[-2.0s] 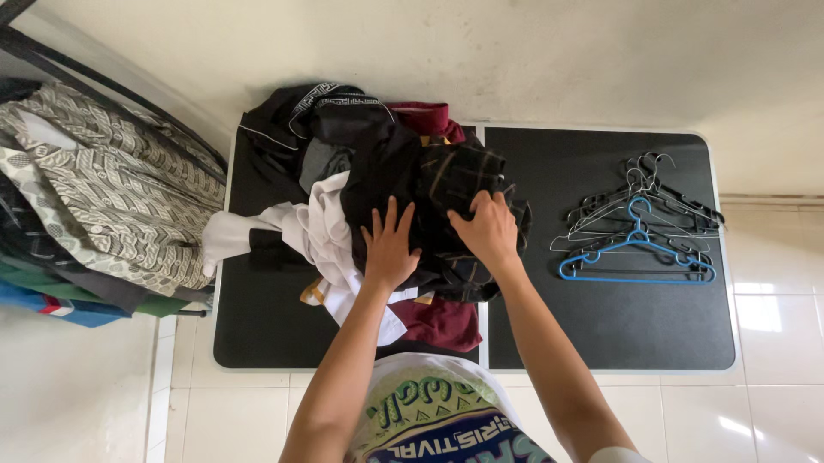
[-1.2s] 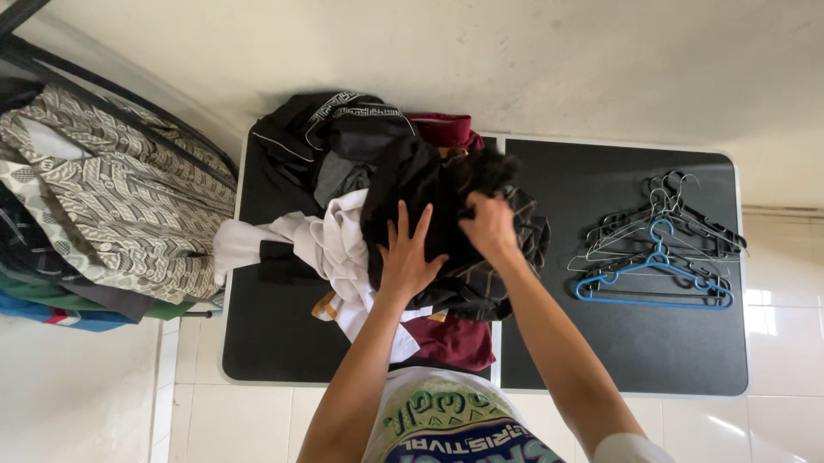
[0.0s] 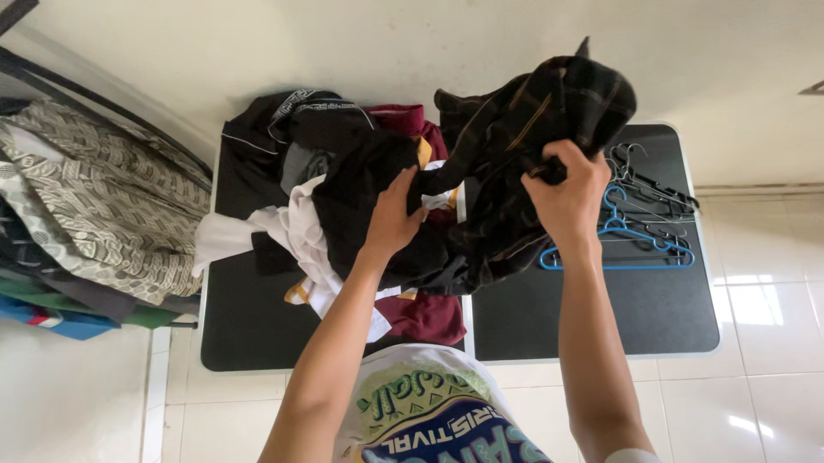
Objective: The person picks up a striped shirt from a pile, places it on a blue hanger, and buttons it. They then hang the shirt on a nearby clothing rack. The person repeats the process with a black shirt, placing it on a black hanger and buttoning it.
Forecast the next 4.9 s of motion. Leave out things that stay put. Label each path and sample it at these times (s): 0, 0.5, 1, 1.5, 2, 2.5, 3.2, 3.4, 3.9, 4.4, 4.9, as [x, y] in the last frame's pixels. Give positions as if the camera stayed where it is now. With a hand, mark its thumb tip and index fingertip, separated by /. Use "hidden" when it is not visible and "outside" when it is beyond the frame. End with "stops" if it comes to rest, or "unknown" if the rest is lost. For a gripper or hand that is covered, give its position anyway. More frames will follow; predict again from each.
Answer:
black plaid button-up shirt: [525, 161] [554, 165] [527, 167] [390, 204] [395, 216] [378, 233] [387, 236] [381, 232] [382, 204] [399, 224] [386, 227]
left hand: [424, 212]/[413, 166] [432, 200]/[435, 194] [422, 164]/[429, 138] [279, 238]/[282, 224] [314, 206]/[296, 194] [266, 190]/[264, 180] [307, 243]/[294, 242] [309, 217]/[299, 214] [320, 159]/[302, 155] [366, 237]/[345, 210] [314, 197]/[302, 187]
right hand: [528, 173]/[547, 153] [561, 179]/[583, 167] [537, 195]/[554, 171] [386, 251]/[366, 231] [397, 278]/[399, 233] [447, 234]/[446, 211] [445, 214]/[456, 211] [426, 207]/[436, 206] [400, 157]/[405, 132] [386, 237]/[393, 211] [405, 175]/[418, 150]

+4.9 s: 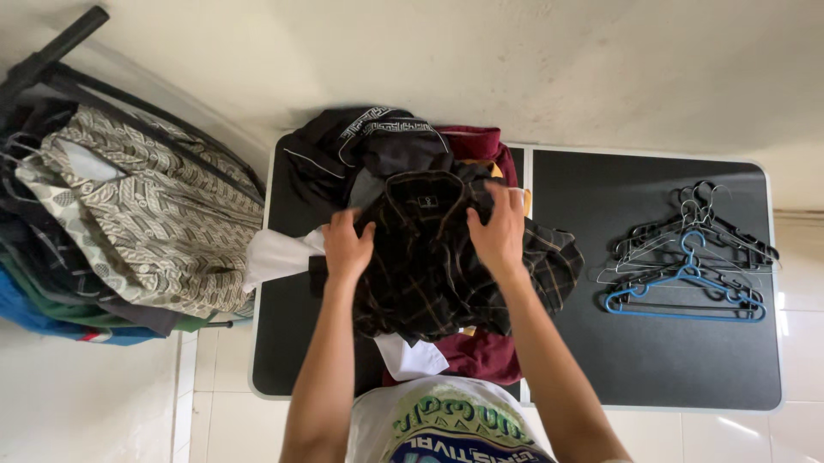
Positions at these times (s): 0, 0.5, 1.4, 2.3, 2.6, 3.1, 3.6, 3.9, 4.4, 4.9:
black plaid button-up shirt: [438, 257] [436, 245] [450, 244] [445, 237] [449, 247] [454, 252] stops
blue plastic hanger: [686, 284] [686, 284] [686, 284] [686, 284] [686, 284] [686, 284] [686, 284] [686, 284] [688, 297] [727, 288]
left hand: [369, 224]/[357, 212] [360, 192]/[350, 189] [402, 270]/[392, 268] [435, 307]/[424, 267] [443, 297]/[433, 266] [548, 299]/[551, 283] [643, 308]/[642, 298] [626, 320]/[624, 298] [608, 314]/[599, 296] [638, 302]/[633, 299]
right hand: [473, 212]/[490, 188] [464, 159]/[470, 148] [480, 284]/[493, 277] [442, 292]/[449, 259] [463, 283]/[464, 262] [574, 284]/[569, 269] [650, 302]/[650, 289] [643, 327]/[648, 306] [648, 335]/[648, 317] [688, 331]/[695, 312]

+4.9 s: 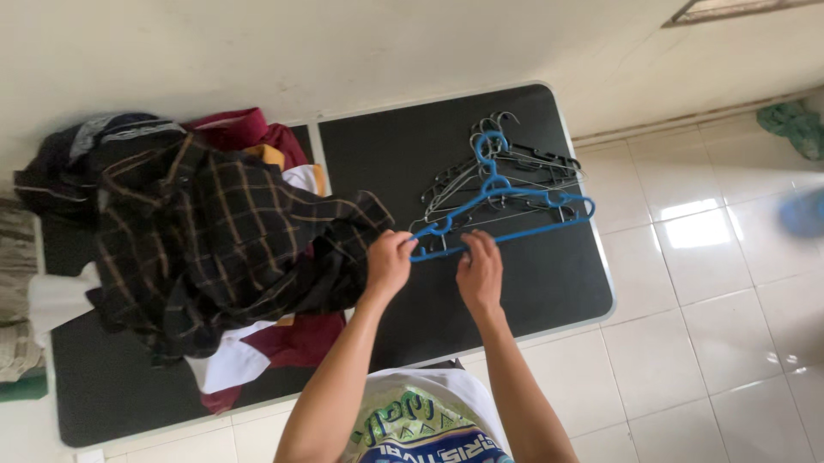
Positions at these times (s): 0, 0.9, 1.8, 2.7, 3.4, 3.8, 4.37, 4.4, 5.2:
black plaid button-up shirt: [221, 242] [221, 242] [221, 242] [245, 237] [208, 249] [199, 253] [217, 251] [210, 251] [180, 260]
blue plastic hanger: [500, 206] [255, 241] [244, 232] [287, 129] [206, 167] [210, 175] [234, 176] [236, 173] [196, 184]
left hand: [414, 240]/[412, 238] [138, 285]/[141, 280] [146, 299]/[148, 291] [147, 211]/[146, 174] [129, 200]/[129, 192] [75, 236]/[46, 217] [59, 259]/[69, 259] [43, 260]/[53, 262] [72, 240]/[44, 225]
right hand: [467, 256]/[466, 236] [234, 292]/[210, 214] [245, 272]/[188, 224] [258, 167]/[222, 114] [194, 212]/[134, 159] [202, 215]/[138, 181] [221, 219]/[174, 172] [221, 219]/[176, 171] [175, 230]/[121, 176]

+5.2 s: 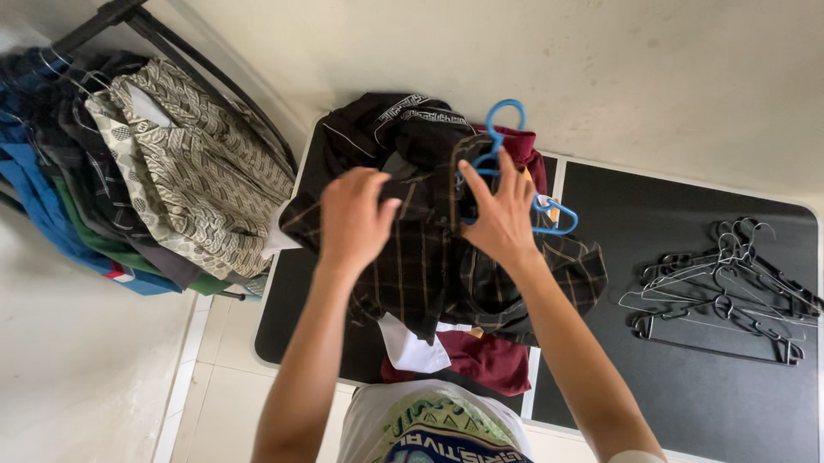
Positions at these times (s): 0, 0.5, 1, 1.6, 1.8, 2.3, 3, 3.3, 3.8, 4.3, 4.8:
black plaid button-up shirt: [435, 244] [441, 242] [445, 248] [456, 256] [456, 249] [469, 232] [455, 217] [454, 224] [458, 240] [459, 239] [461, 233]
blue plastic hanger: [487, 186] [457, 183] [469, 214] [449, 185] [468, 172] [487, 153] [463, 151] stops
left hand: [395, 200]/[383, 179] [437, 190]/[427, 166] [453, 208]/[445, 189] [426, 181]/[417, 165] [444, 170]/[435, 155] [469, 155]/[458, 142] [443, 226]/[432, 211] [424, 246]/[418, 236] [448, 270]/[441, 255] [452, 234]/[448, 224] [460, 207]/[458, 204]
right hand: [457, 220]/[463, 163] [460, 216]/[438, 170] [487, 187]/[505, 174] [562, 194]/[575, 199] [563, 184]/[569, 199] [476, 197]/[499, 173] [451, 235]/[465, 221] [462, 255]/[469, 244] [476, 297]/[473, 285] [479, 235]/[494, 231] [478, 217]/[483, 219]

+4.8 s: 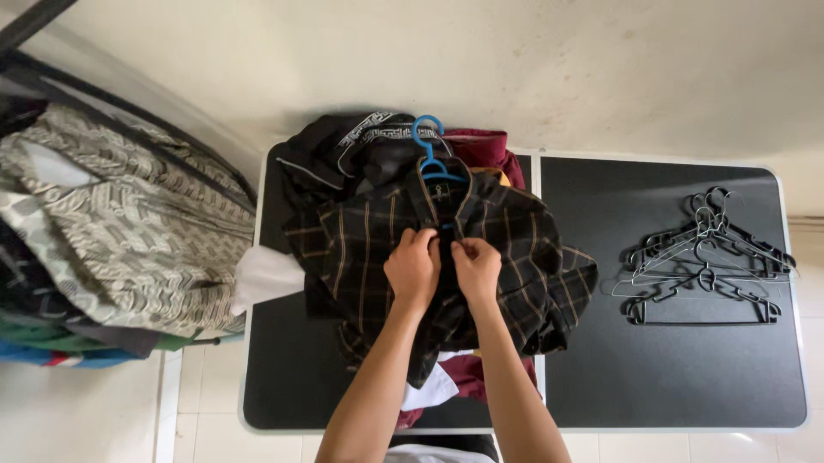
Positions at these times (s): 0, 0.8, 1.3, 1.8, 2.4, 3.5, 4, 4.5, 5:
left hand: [436, 239]/[433, 235] [431, 234]/[431, 229] [432, 233]/[432, 227] [433, 228]/[433, 221] [427, 226]/[427, 229] [428, 261]/[425, 256] [440, 249]/[438, 247] [439, 249]/[438, 246] [445, 261]/[442, 240]
right hand: [456, 242]/[461, 242] [440, 239]/[439, 237] [452, 232]/[444, 234] [442, 223]/[439, 225] [437, 230]/[438, 228] [439, 261]/[443, 258] [450, 253]/[451, 249] stops

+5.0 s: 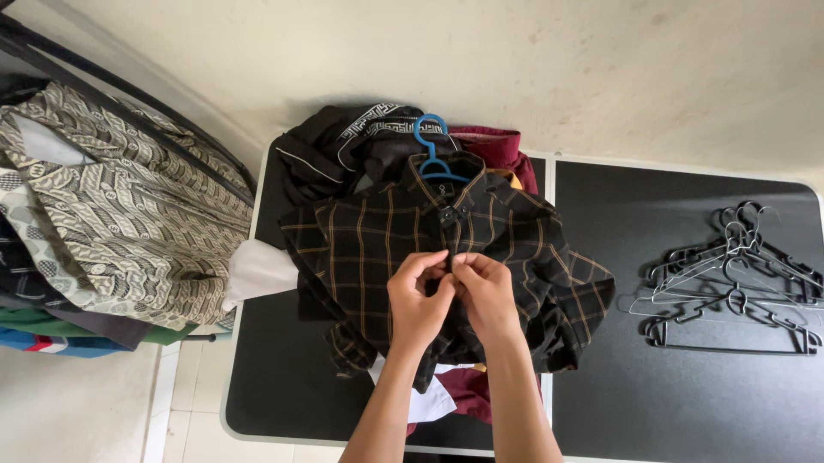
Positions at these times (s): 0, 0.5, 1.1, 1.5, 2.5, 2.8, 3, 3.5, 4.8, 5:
left hand: [452, 273]/[449, 251] [439, 266]/[441, 262] [441, 261]/[443, 260] [439, 271]/[437, 268] [438, 283]/[435, 271] [446, 286]/[448, 272] [440, 284]/[443, 274] [437, 282]/[438, 272] [436, 289]/[439, 281] [441, 295]/[443, 277]
right hand: [459, 262]/[454, 261] [452, 268]/[451, 268] [454, 265]/[452, 267] [453, 231]/[452, 233] [455, 274]/[452, 274] [457, 274]/[454, 272] [456, 279]/[453, 275] [449, 279]/[454, 273] [454, 294]/[447, 291] [453, 290]/[447, 292]

